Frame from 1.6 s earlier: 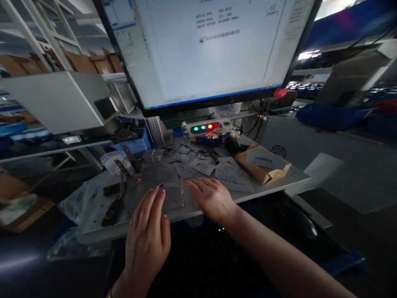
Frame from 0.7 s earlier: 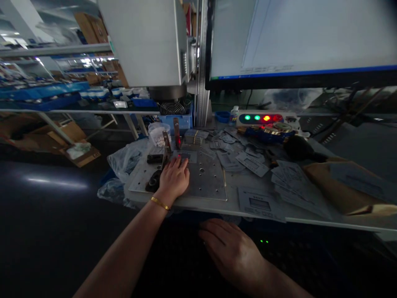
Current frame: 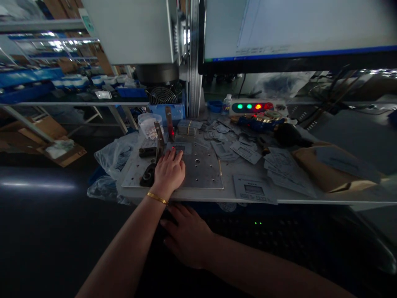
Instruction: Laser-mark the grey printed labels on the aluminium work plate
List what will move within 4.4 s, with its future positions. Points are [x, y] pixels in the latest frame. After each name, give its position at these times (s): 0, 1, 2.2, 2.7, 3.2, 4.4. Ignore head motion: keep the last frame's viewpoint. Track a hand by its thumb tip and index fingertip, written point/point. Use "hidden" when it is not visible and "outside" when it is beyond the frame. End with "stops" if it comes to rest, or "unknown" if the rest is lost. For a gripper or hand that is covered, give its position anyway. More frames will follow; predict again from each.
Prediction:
right hand: [163, 242]/[161, 223] [188, 245]/[182, 223] [166, 257]/[169, 224] [176, 272]/[185, 252] [171, 268]/[182, 254] [172, 259]/[185, 251]

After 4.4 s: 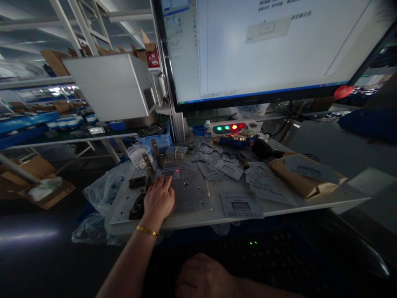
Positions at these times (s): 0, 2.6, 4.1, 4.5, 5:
grey printed label: [171, 173] [268, 172] hidden hidden hidden
grey printed label: hidden hidden [174, 187] [169, 178] [170, 179]
left hand: [169, 187]/[170, 177] [177, 242]/[180, 228] [178, 200]/[178, 190] [171, 190]/[169, 179] [173, 191]/[170, 178]
right hand: outside/[182, 294] [274, 178]/[276, 175] [209, 255]/[197, 252] [206, 264]/[193, 266] [201, 277]/[190, 277]

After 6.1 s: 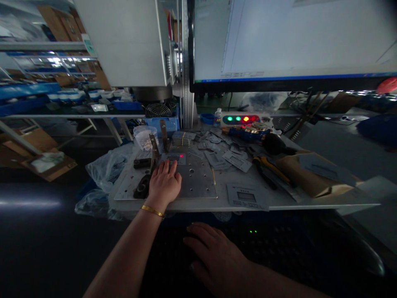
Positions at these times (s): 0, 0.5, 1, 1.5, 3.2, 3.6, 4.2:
right hand: [189, 268]/[182, 243] [193, 271]/[186, 234] [168, 285]/[167, 235] [169, 289]/[170, 252] unknown

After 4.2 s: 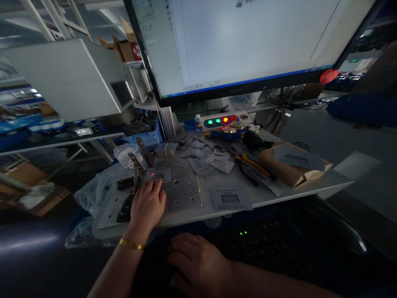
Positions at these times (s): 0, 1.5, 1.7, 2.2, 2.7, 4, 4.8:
grey printed label: hidden [177, 187] [168, 192] [159, 175] stops
left hand: [162, 193]/[161, 181] [162, 227]/[163, 203] [173, 215]/[176, 199] [161, 189]/[164, 179] stops
right hand: [170, 284]/[169, 263] [192, 197]/[184, 189] [183, 212]/[176, 206] [192, 238]/[183, 236] [181, 256]/[176, 257] [170, 289]/[165, 262] [171, 287]/[165, 263]

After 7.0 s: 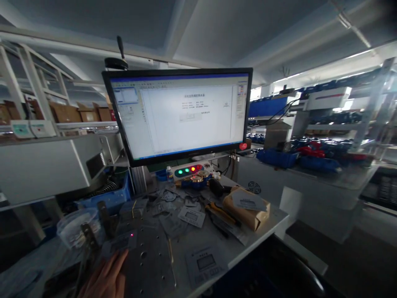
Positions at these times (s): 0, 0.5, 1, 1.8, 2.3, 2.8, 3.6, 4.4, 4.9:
grey printed label: hidden [120, 245] [124, 245] [124, 245] [128, 295] [206, 212] hidden hidden hidden
grey printed label: hidden hidden hidden hidden hidden hidden [148, 273] [124, 250] [128, 248]

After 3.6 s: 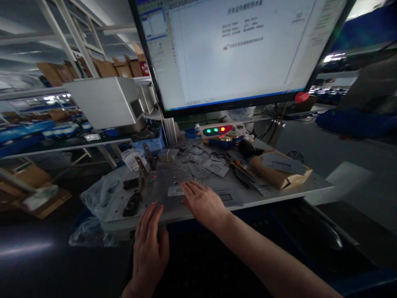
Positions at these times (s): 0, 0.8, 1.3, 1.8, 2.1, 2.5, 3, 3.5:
grey printed label: [177, 190] [161, 177] stops
left hand: [161, 228]/[162, 209] [162, 190]/[165, 180] stops
right hand: [187, 199]/[180, 186] [186, 232]/[177, 231] [168, 265]/[163, 247] [144, 276]/[144, 253] [166, 291]/[161, 258] [167, 293]/[162, 262] [167, 289]/[163, 259] outside/[163, 258]

